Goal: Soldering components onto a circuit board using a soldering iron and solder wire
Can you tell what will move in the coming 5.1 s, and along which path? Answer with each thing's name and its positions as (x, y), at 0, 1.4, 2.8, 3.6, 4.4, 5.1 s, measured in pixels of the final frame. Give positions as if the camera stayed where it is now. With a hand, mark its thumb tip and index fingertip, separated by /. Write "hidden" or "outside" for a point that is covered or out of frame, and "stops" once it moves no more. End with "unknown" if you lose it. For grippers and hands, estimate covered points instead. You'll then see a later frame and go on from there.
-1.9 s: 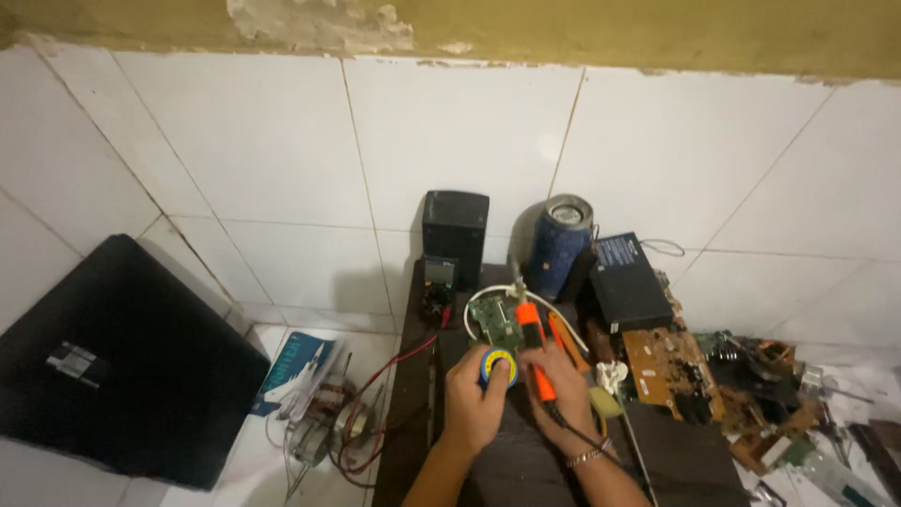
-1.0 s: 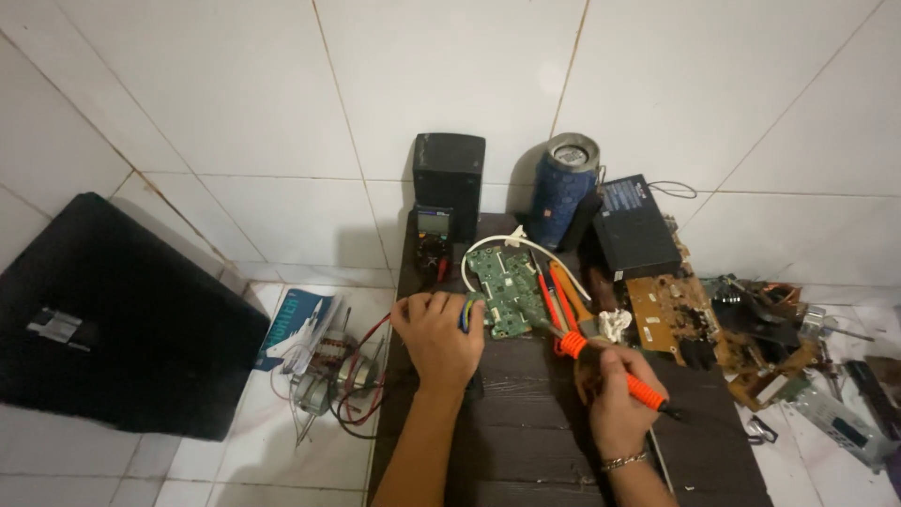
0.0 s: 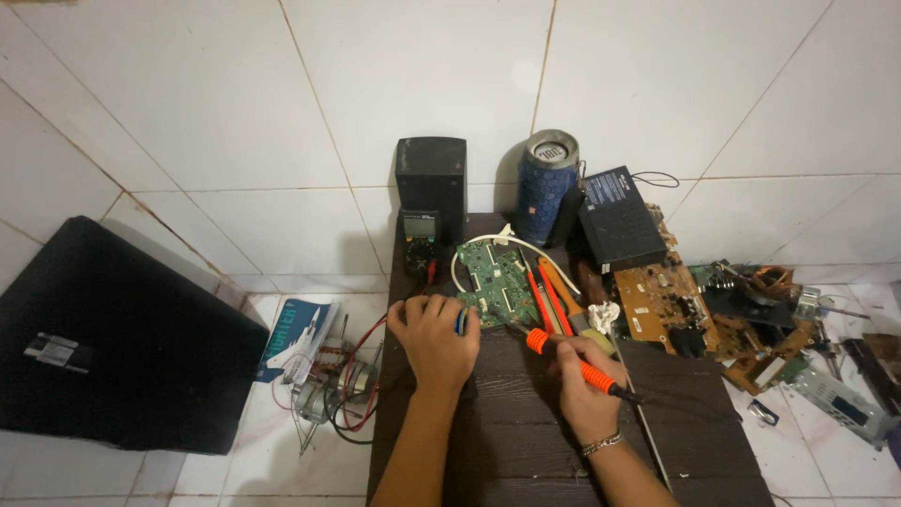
orange soldering iron: (558, 351) (546, 355) (550, 354) (555, 355) (554, 352) (579, 343)
blue and yellow solder spool: (462, 323) (466, 321) (465, 321) (468, 323) (452, 320) (504, 397)
left hand: (468, 305)/(461, 312) (472, 314)/(463, 315) (473, 307)/(464, 309) (475, 312)/(469, 315) (469, 308)/(451, 301) (493, 325)/(487, 311)
right hand: (564, 344)/(554, 341) (549, 353)/(544, 352) (553, 345)/(544, 342) (562, 342)/(550, 342) (560, 343)/(547, 340) (593, 336)/(578, 329)

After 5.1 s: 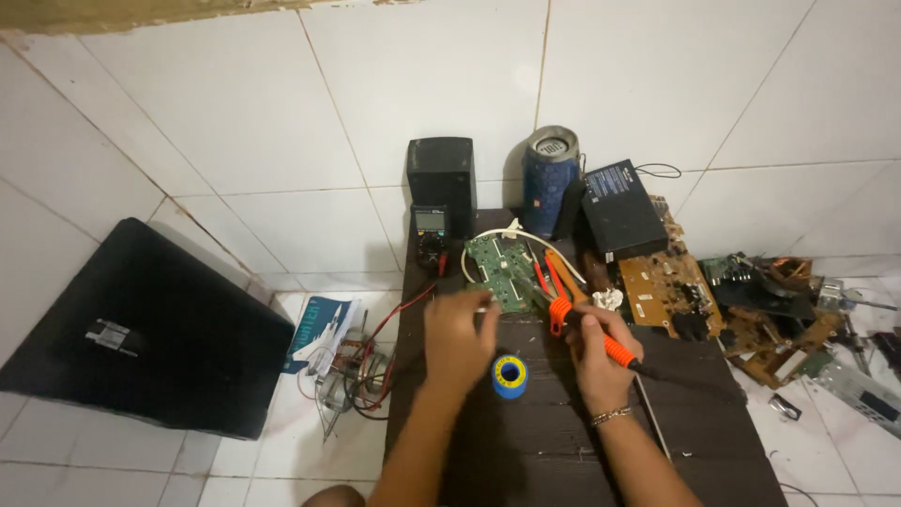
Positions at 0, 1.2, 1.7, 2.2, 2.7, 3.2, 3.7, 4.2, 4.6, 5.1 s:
orange soldering iron: (579, 324) (552, 336) (551, 336) stops
right hand: (591, 317)/(577, 311) (557, 330)/(546, 322) (554, 329)/(546, 322) stops

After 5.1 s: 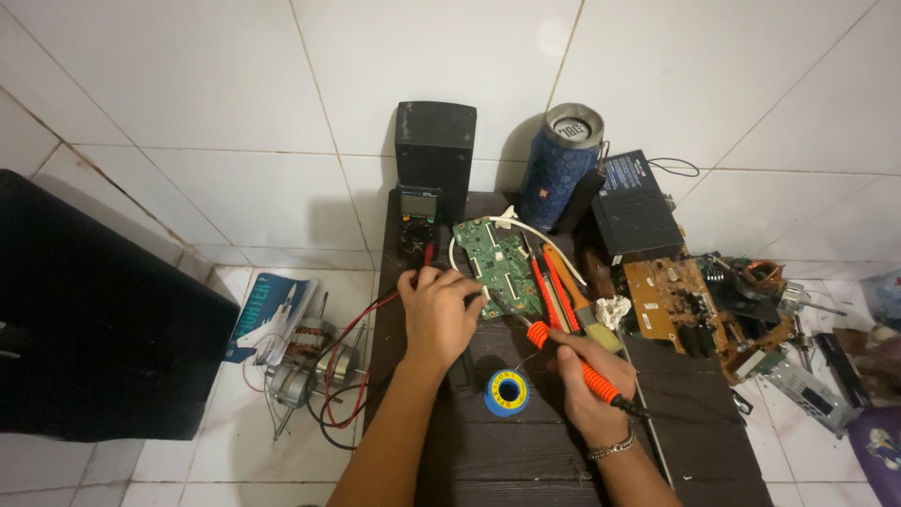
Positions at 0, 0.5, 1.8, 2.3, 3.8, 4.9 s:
orange soldering iron: (559, 349) (558, 349) (579, 349) (604, 338) (567, 329) (562, 307)
green circuit board: (498, 266) (498, 266) (498, 266) (498, 266) (518, 269) (520, 261)
left hand: (484, 299)/(480, 289) (484, 299)/(479, 290) (484, 297)/(481, 287) (512, 324)/(461, 281) (467, 261)/(466, 247) (464, 255)/(466, 247)
right hand: (564, 345)/(552, 332) (563, 345)/(552, 333) (590, 345)/(578, 331) (617, 341)/(607, 317) (572, 332)/(564, 311) (568, 303)/(557, 293)

